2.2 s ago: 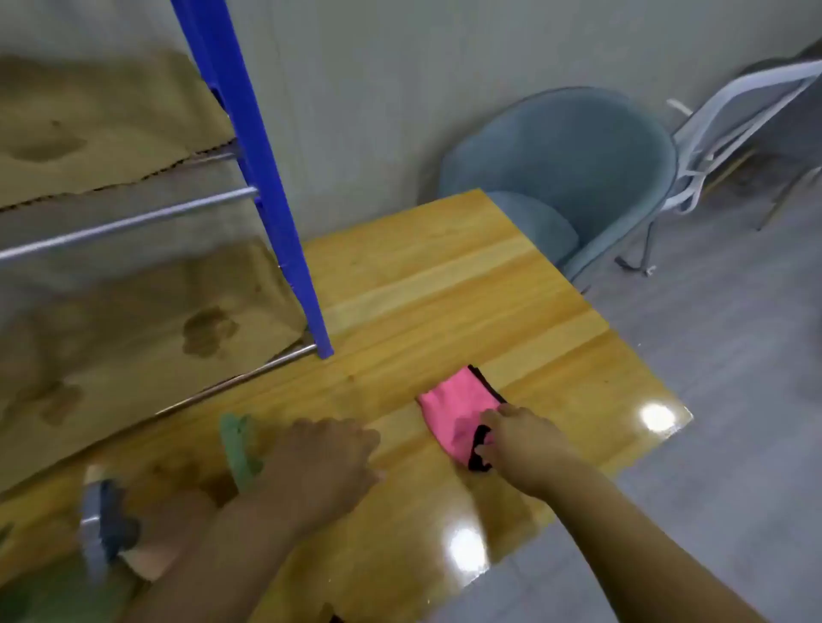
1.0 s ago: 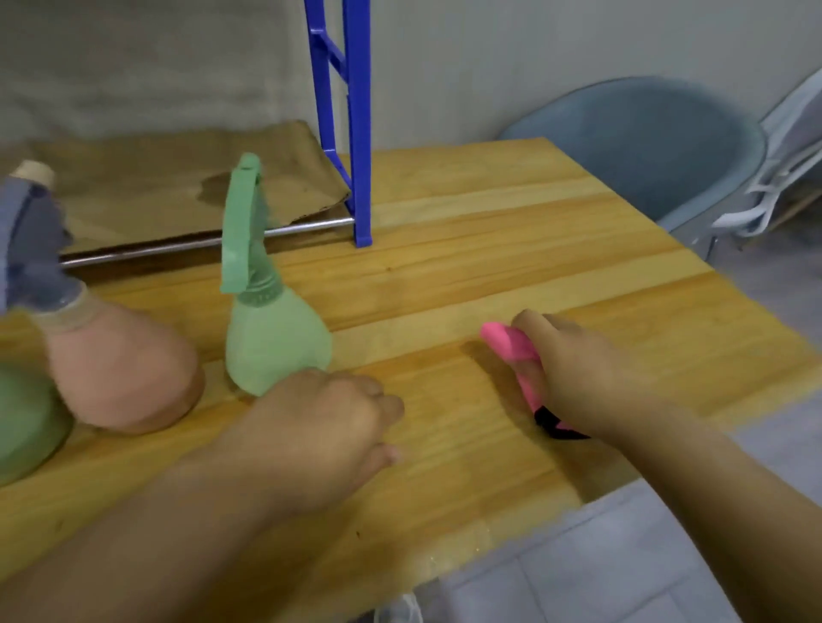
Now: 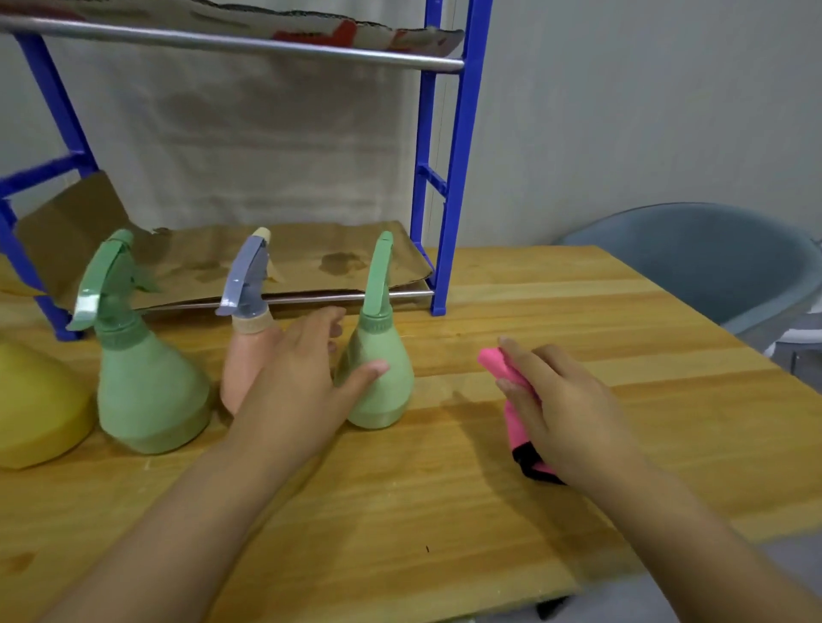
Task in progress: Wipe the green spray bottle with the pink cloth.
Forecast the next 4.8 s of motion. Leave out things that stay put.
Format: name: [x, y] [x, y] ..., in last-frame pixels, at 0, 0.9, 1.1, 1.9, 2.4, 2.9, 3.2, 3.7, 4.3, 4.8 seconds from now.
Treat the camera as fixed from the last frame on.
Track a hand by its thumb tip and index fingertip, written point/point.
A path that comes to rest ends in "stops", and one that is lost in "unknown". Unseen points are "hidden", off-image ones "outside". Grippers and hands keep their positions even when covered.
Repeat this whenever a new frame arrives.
pink cloth with black trim: [516, 411] [476, 309] [490, 286] [485, 311] [464, 308] [439, 341] [449, 333] [464, 332] [476, 318] [483, 324]
light green spray bottle: [376, 351] [420, 347] [417, 339] [408, 352] stops
left hand: [388, 361]/[349, 297] [438, 317]/[432, 296] [436, 314]/[433, 288] [423, 329]/[419, 280] [416, 286]/[415, 261] [406, 288]/[407, 266] [409, 283]/[408, 262] [394, 285]/[413, 251] [401, 288]/[421, 255] [392, 290]/[416, 258]
right hand: [500, 378]/[496, 336] [467, 301]/[452, 261] [482, 261]/[471, 228] [477, 280]/[465, 254] [451, 273]/[444, 249] [430, 312]/[420, 292] [443, 302]/[432, 285] [453, 304]/[441, 290] [472, 285]/[460, 266] [477, 281]/[459, 259]

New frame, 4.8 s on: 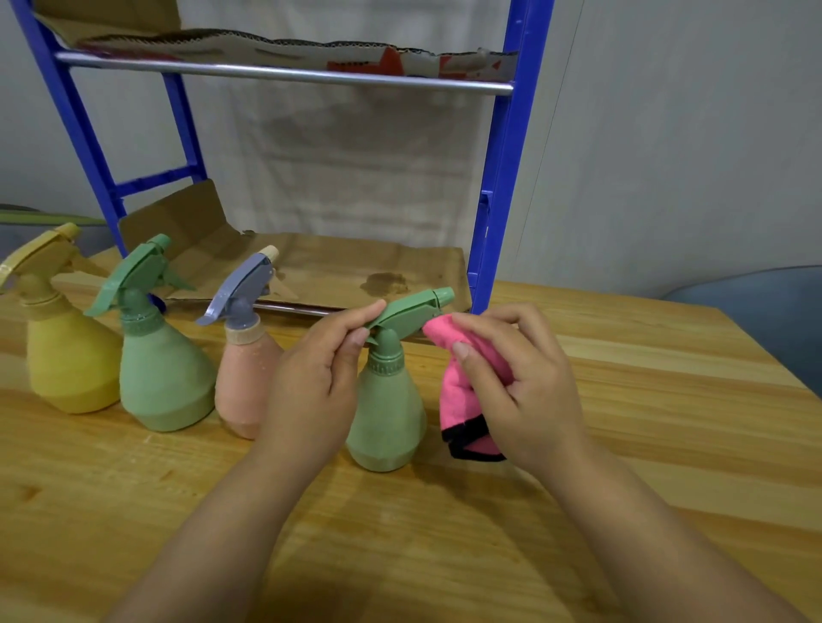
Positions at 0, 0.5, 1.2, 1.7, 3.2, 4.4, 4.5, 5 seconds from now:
pink cloth with black trim: [462, 388] [473, 394] [497, 421] [484, 402] [449, 417] [487, 449] [486, 447] [483, 413]
light green spray bottle: [385, 390] [385, 387] [395, 383] [419, 372] [422, 388] [431, 384] [432, 380] [445, 370]
left hand: [365, 329]/[389, 300] [365, 319]/[390, 291] [435, 325]/[428, 294] [387, 305]/[396, 281] [415, 313]/[419, 295] [440, 414]/[419, 364] [449, 412]/[421, 354] [450, 404]/[440, 349]
right hand: [464, 336]/[453, 306] [463, 340]/[455, 310] [481, 371]/[470, 338] [473, 362]/[473, 321] [442, 378]/[441, 346] [478, 405]/[483, 365] [476, 404]/[482, 360] [485, 386]/[488, 352]

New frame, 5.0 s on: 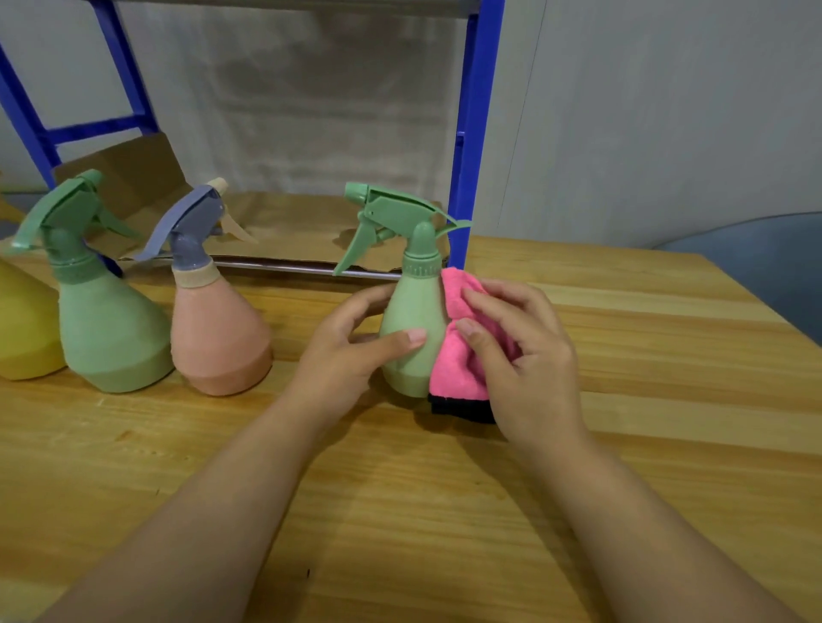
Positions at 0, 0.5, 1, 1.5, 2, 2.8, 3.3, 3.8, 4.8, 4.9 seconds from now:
pink cloth with black trim: [461, 349] [428, 335] [439, 342] [444, 342] [472, 334] [438, 354] [450, 338] [461, 336] [454, 336] [450, 332]
light green spray bottle: [419, 306] [393, 294] [406, 289] [409, 294] [434, 307] [398, 285] [417, 301] [428, 304] [417, 296] [412, 289]
left hand: [425, 339]/[414, 287] [406, 326]/[390, 281] [419, 336]/[403, 282] [431, 350]/[409, 277] [421, 346]/[428, 288] [390, 328]/[392, 279] [414, 347]/[406, 276] [406, 337]/[409, 283] [441, 361]/[405, 266] [425, 354]/[401, 266]
right hand: [463, 320]/[465, 284] [426, 339]/[434, 272] [441, 331]/[449, 268] [431, 341]/[449, 266] [471, 310]/[472, 257] [441, 339]/[443, 281] [453, 320]/[460, 263] [465, 316]/[469, 257] [461, 290]/[450, 252] [457, 289]/[450, 247]

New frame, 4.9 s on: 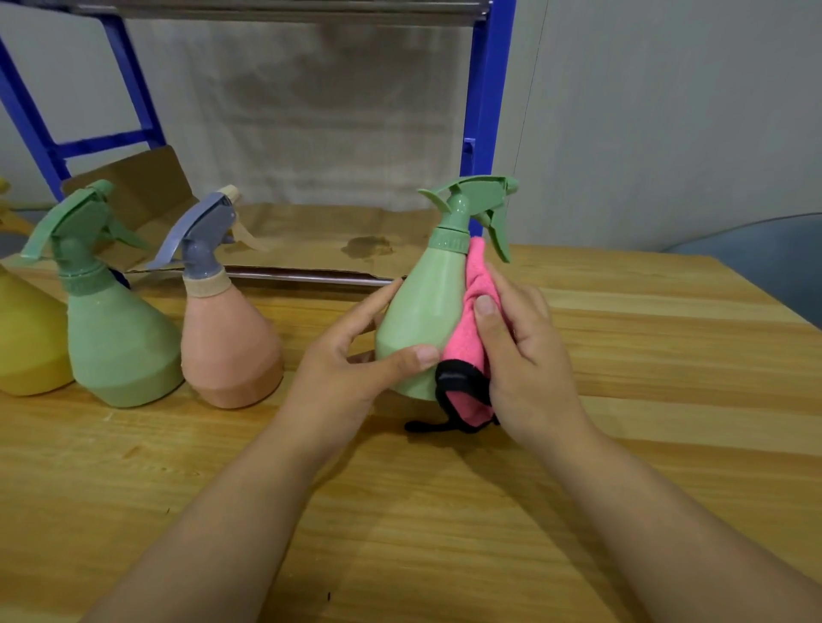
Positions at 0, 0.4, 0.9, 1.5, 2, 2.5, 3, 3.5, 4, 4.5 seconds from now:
pink cloth with black trim: [470, 337] [454, 345] [456, 326] [473, 321] [485, 317] [475, 321] [464, 331] [472, 335] [469, 345] [461, 344]
light green spray bottle: [432, 293] [422, 282] [428, 275] [437, 274] [441, 258] [425, 258] [418, 264] [419, 271] [418, 276] [417, 286]
left hand: [449, 359]/[419, 270] [438, 332]/[408, 274] [446, 352]/[408, 262] [453, 356]/[416, 255] [423, 326]/[405, 264] [417, 332]/[399, 275] [421, 329]/[396, 269] [438, 347]/[419, 276] [432, 337]/[405, 269] [438, 348]/[417, 278]
right hand: [477, 292]/[468, 250] [465, 322]/[464, 263] [465, 307]/[470, 245] [481, 287]/[476, 231] [490, 279]/[475, 229] [480, 290]/[464, 238] [471, 302]/[462, 248] [478, 298]/[463, 250] [473, 309]/[468, 255] [471, 311]/[459, 262]

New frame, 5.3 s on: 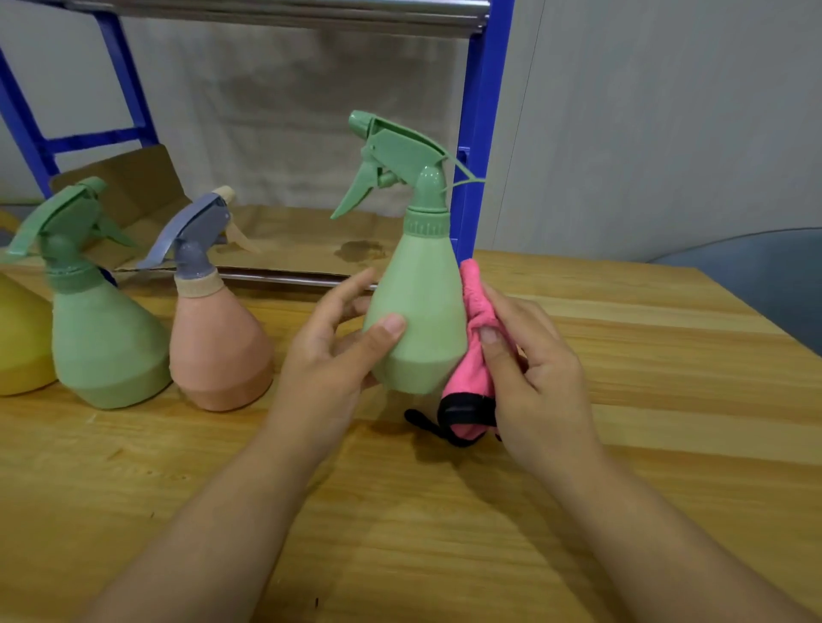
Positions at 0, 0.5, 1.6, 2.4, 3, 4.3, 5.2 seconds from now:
pink cloth with black trim: [473, 357] [464, 355] [458, 347] [456, 348] [461, 348] [483, 396] [526, 394]
light green spray bottle: [421, 275] [407, 262] [405, 255] [399, 246] [407, 253] [394, 278] [443, 281]
left hand: [413, 319]/[387, 268] [422, 332]/[384, 270] [435, 343]/[395, 276] [402, 325]/[389, 278] [426, 343]/[406, 279] [423, 354]/[384, 279] [459, 334]/[422, 282]
right hand: [480, 329]/[470, 274] [465, 322]/[459, 270] [469, 325]/[465, 288] [461, 325]/[455, 268] [467, 324]/[462, 275] [463, 356]/[465, 307] [505, 355]/[503, 316]

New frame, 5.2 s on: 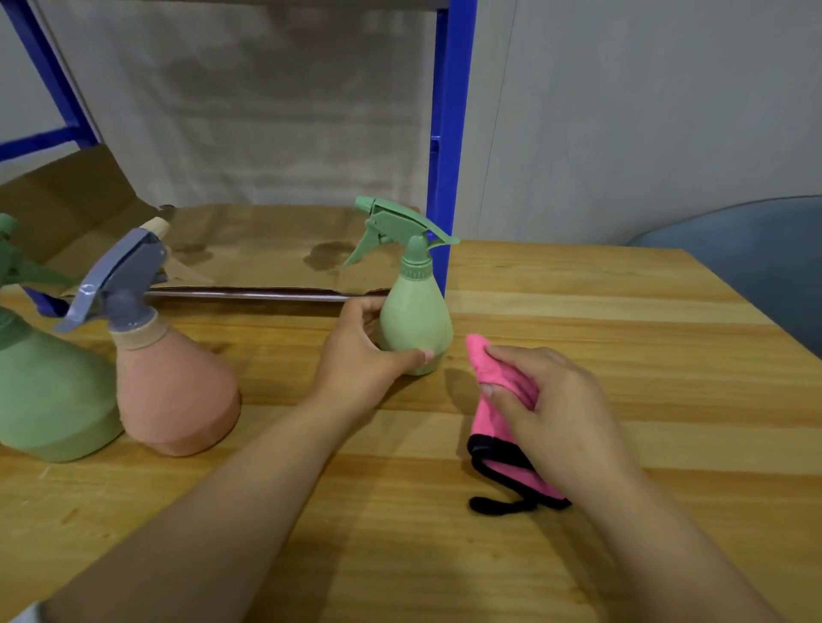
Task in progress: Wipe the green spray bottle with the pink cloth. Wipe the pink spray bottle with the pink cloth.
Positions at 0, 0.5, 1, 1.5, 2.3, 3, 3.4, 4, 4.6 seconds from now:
pink cloth with black trim: [505, 424] [484, 447] [391, 497] [319, 463] [331, 363] [373, 342] [374, 355] [332, 372] [329, 378]
pink spray bottle with lavender trigger: [159, 364] [159, 364] [159, 364] [159, 364] [263, 364] [292, 371] [312, 371] [301, 363] [295, 357]
left hand: [435, 356]/[394, 300] [384, 397]/[374, 365] [212, 450]/[201, 434] [108, 345]/[93, 305] [264, 327]/[278, 299] [298, 336]/[308, 306] [295, 344]/[297, 306] [270, 303]/[289, 280] [284, 298]/[293, 283]
right hand: [482, 382]/[480, 337] [451, 410]/[435, 360] [346, 462]/[320, 397] [284, 397]/[279, 349] [332, 335]/[320, 284] [367, 303]/[361, 251] [362, 311]/[370, 261] [320, 328]/[328, 279] [318, 337]/[323, 294]

